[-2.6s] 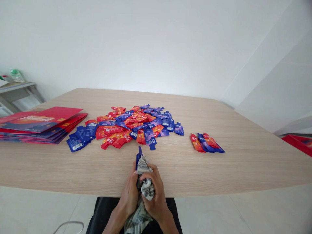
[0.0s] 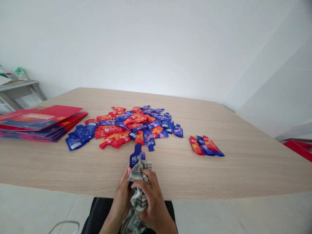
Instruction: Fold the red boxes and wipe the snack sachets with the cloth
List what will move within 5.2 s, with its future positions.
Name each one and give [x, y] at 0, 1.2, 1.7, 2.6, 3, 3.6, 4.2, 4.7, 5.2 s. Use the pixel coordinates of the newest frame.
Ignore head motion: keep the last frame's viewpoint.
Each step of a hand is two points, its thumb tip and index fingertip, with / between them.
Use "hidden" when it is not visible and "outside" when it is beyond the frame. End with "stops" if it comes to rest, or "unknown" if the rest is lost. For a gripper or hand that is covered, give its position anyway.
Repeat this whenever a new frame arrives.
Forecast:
blue snack sachet: [137, 163] [137, 164] [140, 166] [141, 163] [150, 154] [151, 136] [155, 139] stops
grey striped cloth: [139, 189] [142, 183] [148, 177] [166, 162] stops
small bunch of red and blue sachets: [206, 146] [206, 146] [206, 146] [206, 146] [201, 145] [177, 134] stops
red cardboard box: [39, 117] [39, 117] [39, 117] [39, 117] [39, 117] [39, 117] [39, 117] [31, 117] [33, 112]
left hand: [130, 170]/[133, 163] [134, 168]/[138, 164] [135, 165]/[139, 161] [144, 163]/[135, 151] [151, 153]/[144, 141] [157, 136]/[154, 125] [84, 122]/[84, 117] [49, 123]/[54, 118] [47, 119]/[44, 114]
right hand: [137, 199]/[131, 189] [140, 186]/[134, 176] [147, 175]/[143, 167] [184, 150]/[182, 143] [204, 140]/[211, 141] [172, 133]/[182, 133] [175, 135]/[185, 133] [179, 133]/[187, 131] [181, 133]/[187, 130]

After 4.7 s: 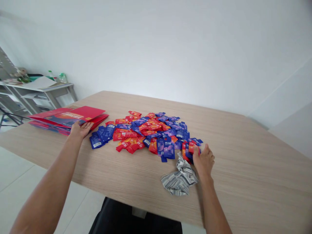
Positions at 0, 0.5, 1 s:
red cardboard box: [69, 116] [71, 112] [129, 112]
left hand: [80, 122]/[84, 118] [79, 118]/[78, 114] [134, 140]/[133, 140]
right hand: [196, 147]/[205, 145] [199, 147]/[206, 144] [166, 147]/[160, 139]

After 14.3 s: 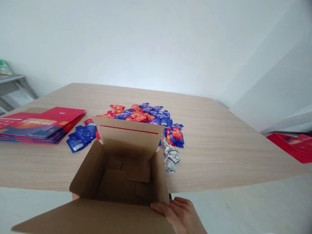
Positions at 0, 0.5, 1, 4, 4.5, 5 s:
red cardboard box: [122, 175] [122, 176] [120, 137] [120, 84] stops
right hand: [157, 213]/[152, 207] [162, 206]/[154, 204] [154, 155]/[147, 155] [131, 105]/[124, 97] [129, 113]/[119, 103] [138, 127]/[133, 125]

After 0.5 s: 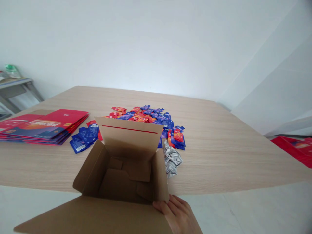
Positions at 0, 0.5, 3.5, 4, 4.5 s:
red cardboard box: [124, 175] [122, 137] [122, 87] stops
right hand: [163, 208]/[155, 206] [155, 157]/[148, 157] [132, 107]/[126, 99] [131, 115]/[121, 106] [140, 129]/[134, 127]

